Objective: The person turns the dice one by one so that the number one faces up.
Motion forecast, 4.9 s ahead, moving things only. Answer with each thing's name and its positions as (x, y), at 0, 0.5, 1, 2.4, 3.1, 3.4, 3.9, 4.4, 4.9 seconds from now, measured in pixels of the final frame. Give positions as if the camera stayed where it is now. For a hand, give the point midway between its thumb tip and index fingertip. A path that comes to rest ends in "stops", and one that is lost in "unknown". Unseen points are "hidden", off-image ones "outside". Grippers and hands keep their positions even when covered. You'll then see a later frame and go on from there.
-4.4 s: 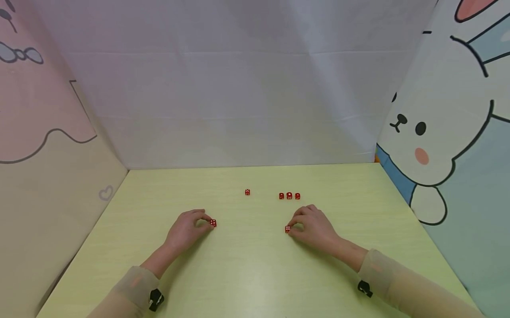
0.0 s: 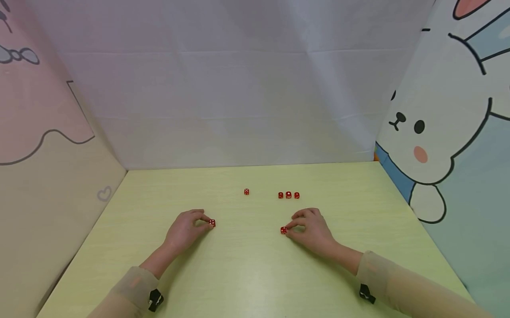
red die: (283, 230) (284, 230) (283, 230) (283, 229) (283, 229) (283, 229) (283, 228) (283, 220) (282, 219)
right hand: (285, 233) (286, 233) (286, 232) (283, 231) (284, 230) (284, 231) (284, 230) (283, 223) (283, 221)

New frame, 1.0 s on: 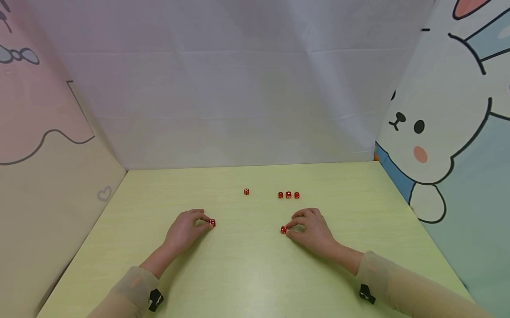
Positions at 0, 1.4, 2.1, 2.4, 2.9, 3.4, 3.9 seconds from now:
red die: (283, 230) (283, 229) (283, 229) (283, 229) (283, 228) (283, 220) (282, 219)
right hand: (286, 232) (283, 230) (284, 230) (284, 231) (284, 230) (283, 223) (283, 221)

